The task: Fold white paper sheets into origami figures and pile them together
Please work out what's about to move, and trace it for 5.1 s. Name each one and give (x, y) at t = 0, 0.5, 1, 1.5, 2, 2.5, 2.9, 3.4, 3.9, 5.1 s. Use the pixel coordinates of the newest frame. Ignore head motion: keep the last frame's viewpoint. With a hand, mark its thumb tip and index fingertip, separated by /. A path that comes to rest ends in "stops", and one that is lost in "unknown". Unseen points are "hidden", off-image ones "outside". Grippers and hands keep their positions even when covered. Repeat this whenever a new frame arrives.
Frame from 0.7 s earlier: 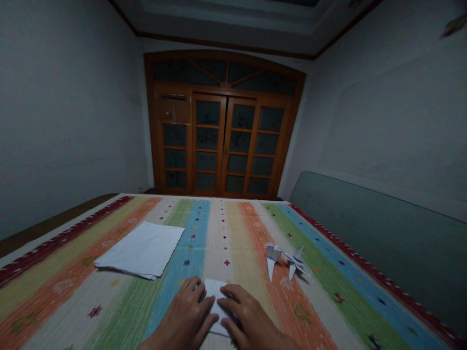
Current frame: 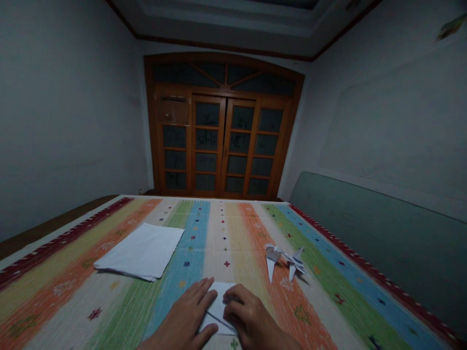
partly folded white paper: (219, 307) (217, 308) (219, 306) (218, 302) (212, 302) (215, 305) (221, 316) (221, 317) (221, 311) (214, 317)
left hand: (210, 328)/(219, 296) (211, 337)/(220, 291) (208, 336)/(220, 295) (203, 306)/(207, 308) (208, 286)/(199, 273) (204, 298)/(210, 289) (209, 332)/(219, 301) (209, 305)/(222, 289) (205, 293)/(215, 281) (202, 314)/(212, 282)
right hand: (230, 319)/(222, 322) (230, 348)/(220, 325) (230, 320)/(227, 323) (233, 298)/(231, 301) (225, 307)/(224, 282) (230, 316)/(221, 307) (229, 308)/(226, 312) (235, 307)/(224, 293) (231, 299)/(223, 286) (230, 322)/(221, 285)

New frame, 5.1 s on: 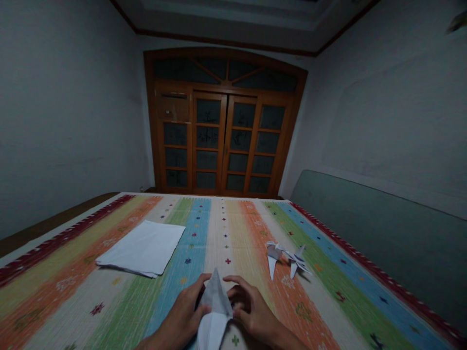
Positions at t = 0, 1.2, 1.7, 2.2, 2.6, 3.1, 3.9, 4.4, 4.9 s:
partly folded white paper: (215, 313) (217, 317) (214, 324) (214, 327) (214, 327) (210, 326) (216, 322) (224, 316) (220, 310)
left hand: (203, 311)/(213, 279) (215, 306)/(220, 287) (216, 299)/(214, 308) (218, 301)/(216, 309) (218, 295)/(219, 307) (205, 285)/(203, 300) (207, 314)/(210, 318) (212, 319)/(221, 319) (208, 309)/(213, 312)
right hand: (231, 318)/(222, 282) (227, 317)/(218, 291) (224, 318)/(222, 318) (224, 319)/(222, 318) (224, 320)/(223, 319) (224, 330)/(222, 324) (231, 319)/(223, 314) (238, 308)/(223, 307) (230, 333)/(218, 298)

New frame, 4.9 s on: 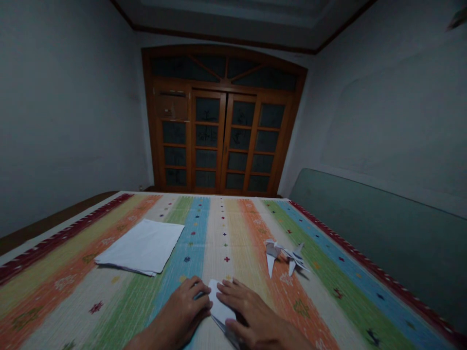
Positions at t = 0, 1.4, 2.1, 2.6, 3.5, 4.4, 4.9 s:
partly folded white paper: (219, 307) (221, 285) (217, 295) (215, 305) (216, 301) (230, 288) (223, 290)
left hand: (206, 307)/(212, 310) (201, 315)/(225, 300) (201, 303)/(215, 281) (196, 311)/(211, 303) (200, 311)/(215, 308) (213, 294)/(215, 270) (212, 303)/(219, 288)
right hand: (229, 330)/(217, 296) (237, 287)/(233, 285) (234, 304)/(220, 302) (232, 320)/(218, 307) (230, 309)/(224, 305) (236, 281)/(234, 279) (228, 285)/(233, 280)

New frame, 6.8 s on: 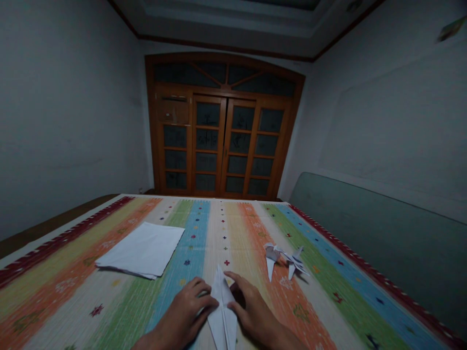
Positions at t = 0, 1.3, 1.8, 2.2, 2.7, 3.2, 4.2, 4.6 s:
left hand: (211, 306)/(221, 304) (212, 327)/(214, 321) (211, 313)/(212, 319) (206, 304)/(213, 299) (204, 305)/(211, 300) (205, 311)/(210, 316) (209, 305)/(212, 312) (207, 309)/(216, 307)
right hand: (233, 305)/(225, 278) outside/(218, 321) (229, 331)/(221, 313) (231, 311)/(224, 314) (232, 310)/(225, 303) (236, 309)/(230, 304) (233, 304)/(229, 304) (232, 298)/(228, 297)

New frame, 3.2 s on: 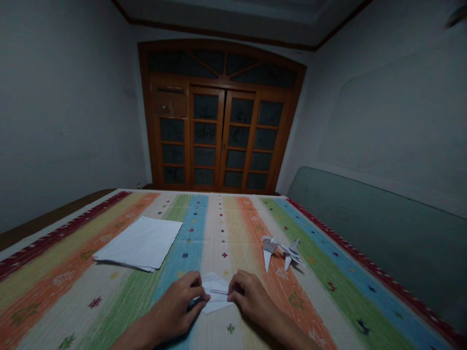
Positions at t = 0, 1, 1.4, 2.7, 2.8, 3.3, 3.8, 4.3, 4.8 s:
partly folded white paper: (216, 294) (216, 295) (216, 298) (216, 299) (216, 299) (215, 299) (210, 298) (214, 305) (208, 301)
left hand: (203, 301)/(208, 305) (207, 296)/(210, 301) (205, 299)/(214, 297) unknown
right hand: (234, 298)/(228, 294) (230, 294)/(226, 294) (230, 288)/(225, 287) (229, 305)/(220, 305) (229, 305)/(219, 305) (226, 298)/(217, 300) (229, 301)/(218, 287) (235, 297)/(223, 291) (225, 299)/(220, 288)

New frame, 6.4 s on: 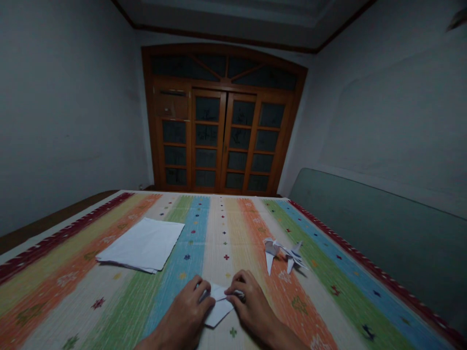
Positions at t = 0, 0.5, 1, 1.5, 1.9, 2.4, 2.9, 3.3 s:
left hand: (202, 309)/(216, 308) (214, 328)/(218, 318) (214, 305)/(218, 310) (208, 307)/(216, 296) (208, 307)/(215, 300) (208, 306)/(220, 304) (210, 304)/(219, 306) (209, 315)/(218, 304)
right hand: (230, 297)/(225, 297) (230, 305)/(222, 303) (228, 304)/(225, 306) (231, 300)/(220, 288) (229, 299)/(219, 293) (231, 295)/(223, 296) (229, 313)/(222, 307) (228, 312)/(219, 304)

